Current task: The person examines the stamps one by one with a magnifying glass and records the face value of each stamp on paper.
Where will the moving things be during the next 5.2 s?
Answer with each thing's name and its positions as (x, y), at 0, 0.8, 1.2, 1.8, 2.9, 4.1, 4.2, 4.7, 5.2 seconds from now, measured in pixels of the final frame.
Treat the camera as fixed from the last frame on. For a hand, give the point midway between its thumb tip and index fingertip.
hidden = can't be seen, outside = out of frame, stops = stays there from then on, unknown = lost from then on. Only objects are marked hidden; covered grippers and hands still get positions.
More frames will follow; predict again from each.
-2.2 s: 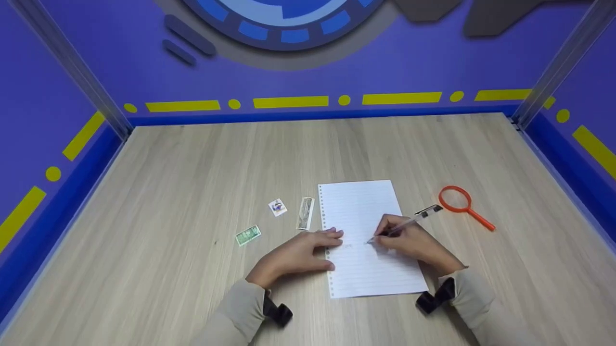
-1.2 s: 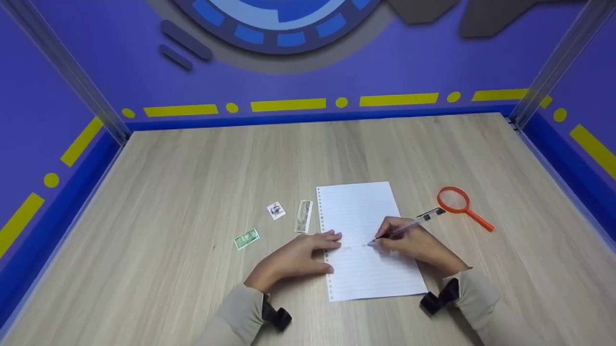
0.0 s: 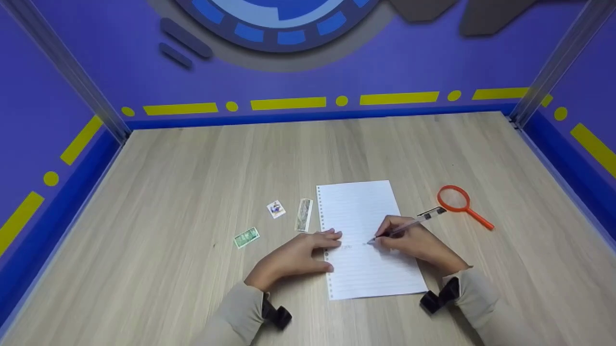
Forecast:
clear pen with black grip: (406, 226) (407, 226) (407, 225) (406, 226) (406, 226) (406, 225) (406, 224) (417, 218) (433, 217)
right hand: (380, 243) (380, 242) (382, 242) (380, 244) (381, 243) (379, 242) (380, 240) (389, 232) (403, 225)

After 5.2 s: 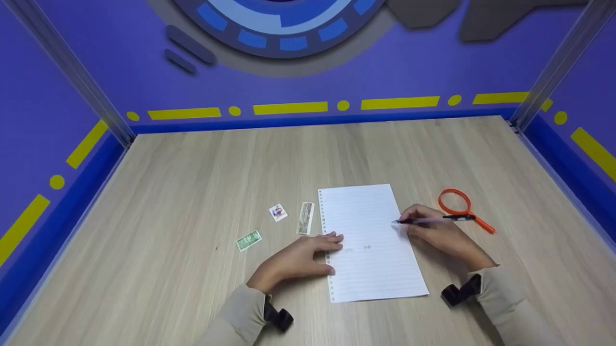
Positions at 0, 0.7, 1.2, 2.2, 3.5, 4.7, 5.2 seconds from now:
clear pen with black grip: (434, 220) (452, 213) (454, 211) (450, 224) (439, 242) stops
right hand: (404, 228) (421, 220) (425, 217) (427, 219) (427, 224) (431, 217) (447, 208)

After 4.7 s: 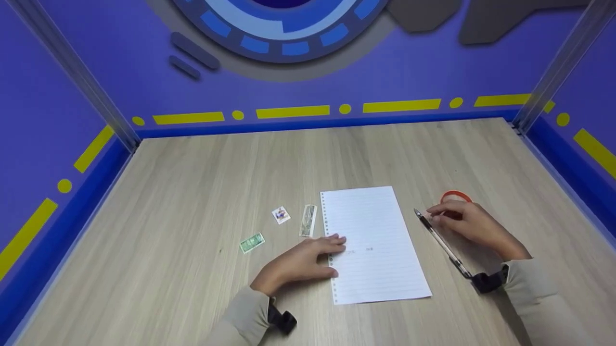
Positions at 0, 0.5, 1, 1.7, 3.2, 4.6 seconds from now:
orange magnifying glass: (465, 202) (465, 202) (465, 202) (468, 213) (469, 212) (422, 193)
right hand: (434, 220) (449, 210) (471, 208) (476, 220) (472, 223) (431, 203)

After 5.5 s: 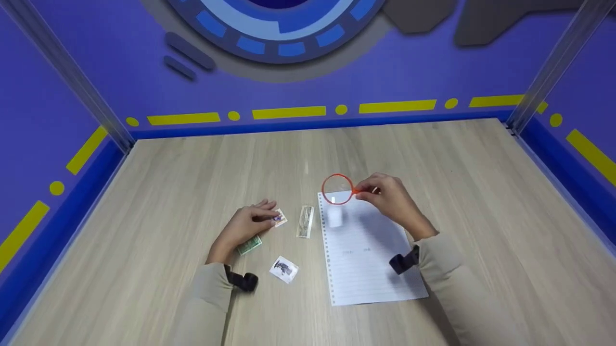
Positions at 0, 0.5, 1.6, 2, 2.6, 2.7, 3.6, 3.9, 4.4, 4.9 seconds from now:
orange magnifying glass: (351, 191) (316, 198) (297, 218) (298, 217) (301, 209) (303, 207) (342, 189) (359, 186) (388, 184) (414, 186)
right hand: (359, 198) (324, 205) (305, 222) (306, 221) (309, 215) (311, 213) (350, 196) (366, 193) (396, 192) (421, 195)

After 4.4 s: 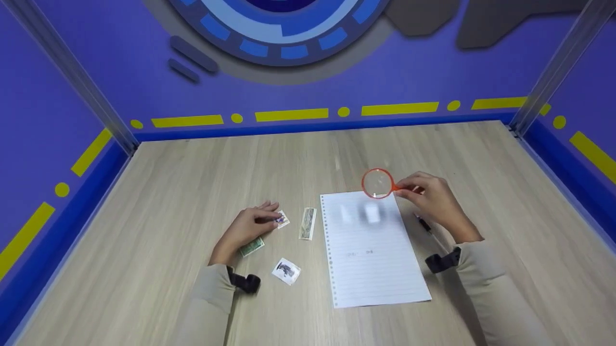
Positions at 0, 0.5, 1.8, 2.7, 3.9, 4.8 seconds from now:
orange magnifying glass: (391, 186) (416, 189) (483, 205) (490, 213) (485, 206) (485, 206)
left hand: (283, 224) (284, 223) (283, 223) (286, 213) (337, 242) (345, 264)
right hand: (399, 194) (424, 197) (486, 215) (494, 223) (465, 210) (435, 227)

